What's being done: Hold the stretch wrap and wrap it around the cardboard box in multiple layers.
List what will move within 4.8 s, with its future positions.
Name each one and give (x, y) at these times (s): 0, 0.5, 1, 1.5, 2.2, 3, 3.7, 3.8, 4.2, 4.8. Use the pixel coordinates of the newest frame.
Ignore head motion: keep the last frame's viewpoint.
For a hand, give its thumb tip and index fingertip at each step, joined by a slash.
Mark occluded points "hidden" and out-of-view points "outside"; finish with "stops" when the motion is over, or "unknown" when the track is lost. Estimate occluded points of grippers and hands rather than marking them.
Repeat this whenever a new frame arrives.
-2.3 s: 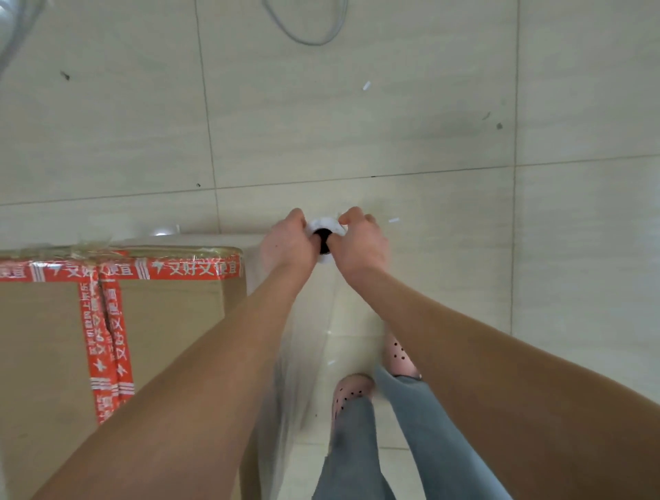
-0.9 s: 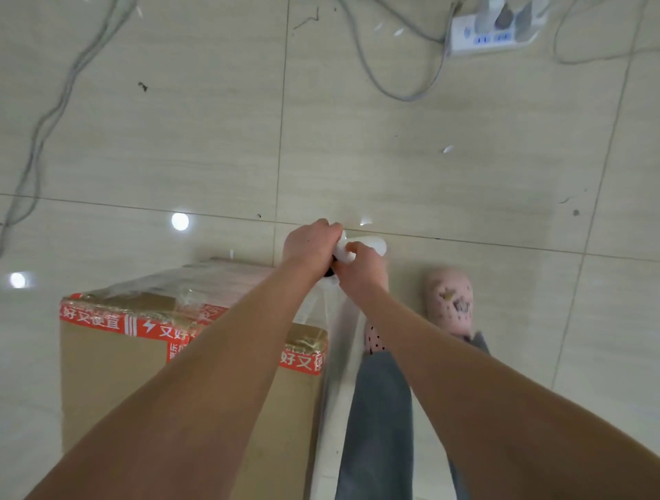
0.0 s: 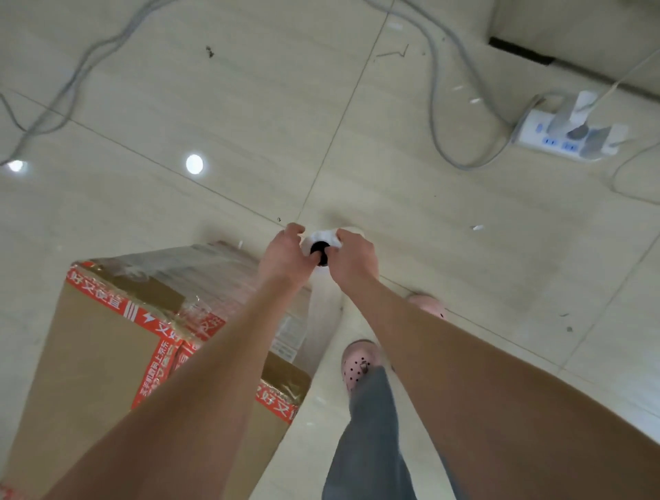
roll of clear stretch wrap: (324, 249) (310, 235) (271, 213) (261, 211) (222, 200) (172, 177) (122, 183) (123, 187) (112, 182) (81, 219)
left hand: (317, 247)/(301, 229) (295, 223)/(296, 219) (262, 215)/(256, 221) (247, 206)/(256, 197) (211, 200)/(206, 193) (166, 182)/(164, 191) (122, 187)/(127, 202) (122, 193)/(122, 206) (109, 194)/(112, 190) (75, 229)/(84, 231)
right hand: (336, 247)/(329, 243) (324, 232)/(318, 239) (264, 203)/(289, 189) (259, 203)/(266, 190) (220, 189)/(221, 180) (168, 164)/(171, 155) (118, 178)/(127, 166) (121, 181)/(123, 168) (103, 178)/(104, 168) (70, 216)/(86, 204)

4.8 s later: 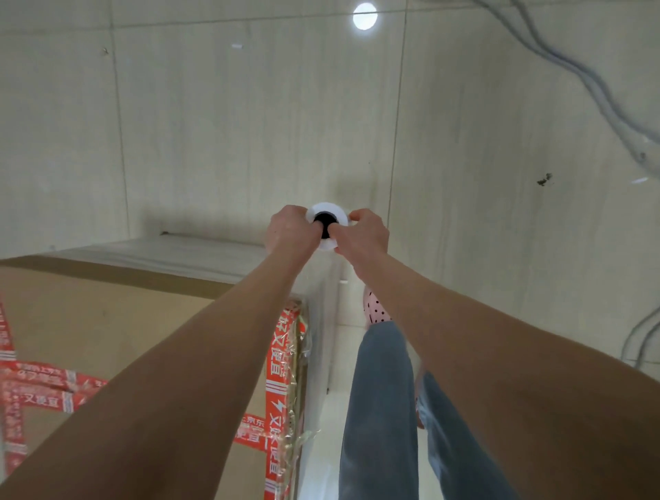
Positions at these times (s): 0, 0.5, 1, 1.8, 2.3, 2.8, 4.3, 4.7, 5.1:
roll of clear stretch wrap: (327, 225) (294, 216) (292, 209) (271, 166) (214, 151) (202, 153) (122, 156) stops
left hand: (313, 223)/(314, 227) (295, 218)/(291, 225) (276, 198)/(274, 189) (253, 161)/(255, 154) (205, 153)/(204, 171) (185, 152)/(184, 149) (117, 164)/(115, 173) (121, 169)/(116, 176) (121, 169)/(121, 177)
right hand: (329, 227)/(345, 215) (304, 210)/(314, 196) (291, 202)/(301, 189) (273, 159)/(276, 161) (210, 145)/(222, 132) (195, 145)/(204, 140) (117, 152)/(127, 149) (119, 154)/(125, 157) (117, 153)/(127, 151)

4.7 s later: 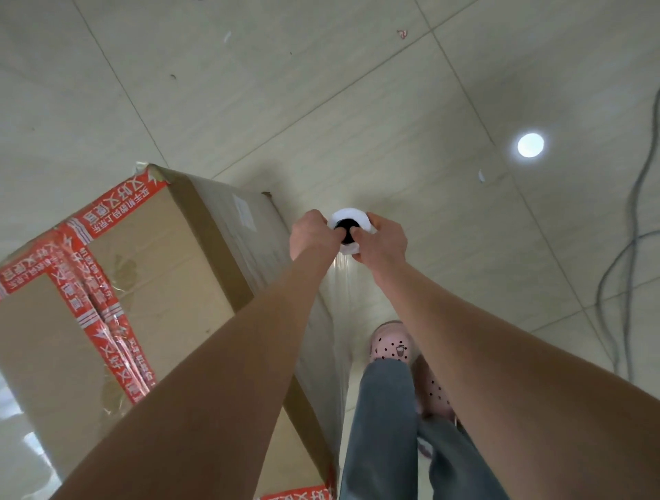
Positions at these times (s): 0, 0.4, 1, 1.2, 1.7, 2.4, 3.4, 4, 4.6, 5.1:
roll of clear stretch wrap: (349, 230) (347, 229) (349, 217) (327, 200) (312, 175) (248, 144) (204, 113) (201, 114) (137, 112) (128, 118)
left hand: (337, 230)/(327, 229) (337, 231)/(328, 231) (332, 211)/(330, 203) (312, 198)/(302, 200) (296, 168)/(301, 150) (243, 148)/(233, 157) (197, 121)/(200, 135) (184, 117)/(181, 101) (137, 118)/(140, 134) (113, 120)/(114, 121)
right hand: (354, 235)/(352, 232) (352, 231)/(355, 222) (356, 215)/(348, 216) (333, 189)/(348, 175) (305, 171)/(312, 164) (246, 140)/(259, 138) (197, 102)/(222, 96) (189, 111)/(202, 108) (134, 103)/(146, 95) (118, 103)/(137, 99)

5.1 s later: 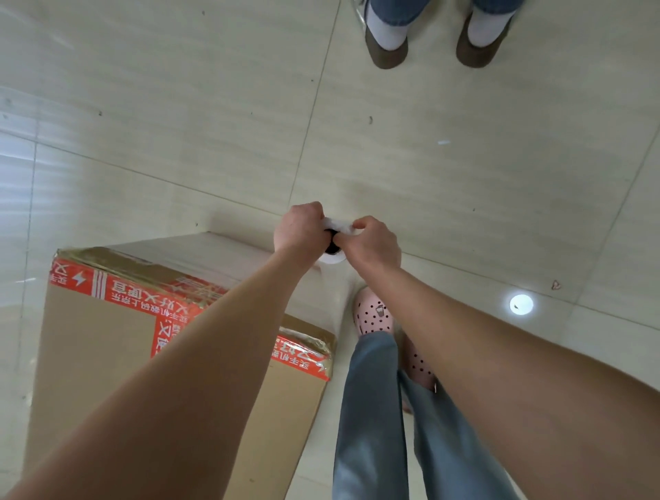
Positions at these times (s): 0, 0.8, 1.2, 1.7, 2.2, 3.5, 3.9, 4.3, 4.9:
roll of clear stretch wrap: (332, 241) (298, 207) (267, 177) (261, 163) (211, 163) (171, 144) (125, 142) (129, 153) (71, 159)
left hand: (318, 229)/(317, 225) (278, 194)/(281, 186) (258, 182)/(255, 195) (240, 158)/(241, 153) (205, 168)/(202, 179) (151, 145)/(151, 140) (120, 152)/(115, 161) (112, 155)/(108, 145) (68, 171)/(67, 181)
right hand: (338, 233)/(351, 226) (301, 205)/(305, 193) (261, 173)/(285, 164) (261, 155)/(264, 152) (210, 158)/(214, 149) (167, 135)/(166, 127) (117, 129)/(120, 120) (125, 147)/(122, 140) (66, 159)/(79, 145)

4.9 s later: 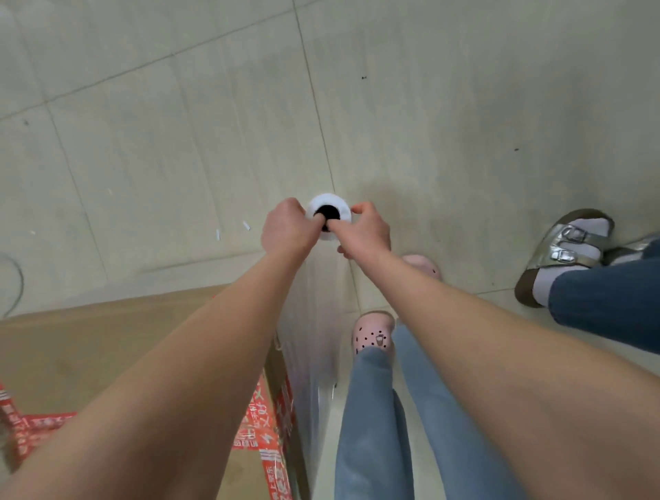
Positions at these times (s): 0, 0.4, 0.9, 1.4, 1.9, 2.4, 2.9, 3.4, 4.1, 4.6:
roll of clear stretch wrap: (328, 215) (322, 212) (281, 189) (232, 183) (220, 175) (196, 161) (175, 152) (130, 154) (119, 144) (90, 154)
left hand: (316, 217)/(305, 222) (313, 208)/(309, 185) (263, 181)/(263, 179) (220, 183)/(217, 185) (205, 172)/(197, 155) (177, 161)/(176, 163) (162, 149)/(158, 142) (125, 164)/(126, 172) (100, 149)/(102, 149) (85, 160)/(85, 163)
right hand: (328, 220)/(345, 210) (321, 212)/(326, 197) (279, 189)/(295, 179) (233, 178)/(246, 170) (218, 174)/(224, 159) (185, 148)/(206, 138) (166, 142)/(176, 132) (122, 138)/(131, 132) (106, 132)/(113, 129) (75, 145)/(84, 136)

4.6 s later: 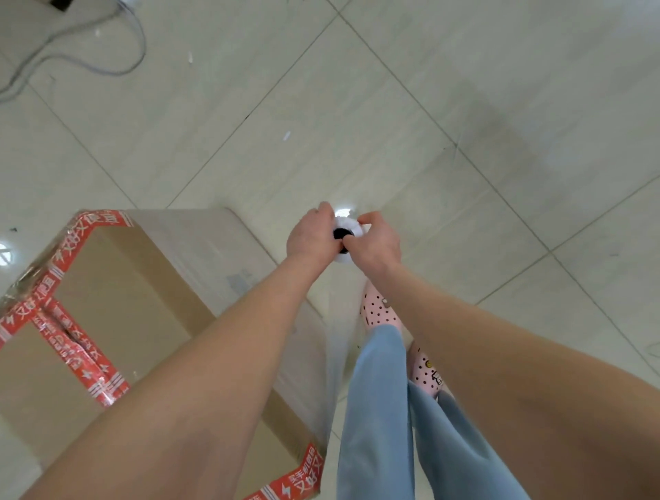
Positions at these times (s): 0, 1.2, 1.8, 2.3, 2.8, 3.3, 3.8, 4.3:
roll of clear stretch wrap: (344, 238) (247, 229) (234, 211) (214, 197) (194, 185) (185, 164) (150, 146) (154, 158)
left hand: (336, 236)/(329, 222) (233, 230)/(240, 227) (214, 222)/(217, 213) (199, 205)/(196, 202) (179, 184)/(178, 183) (166, 157)/(168, 152) (145, 152)/(152, 167) (132, 158)/(136, 154)
right hand: (349, 236)/(358, 219) (243, 220)/(253, 206) (226, 216)/(232, 205) (206, 198)/(223, 182) (187, 174)/(193, 164) (183, 160)/(181, 150) (148, 139)/(153, 127) (149, 149)/(148, 137)

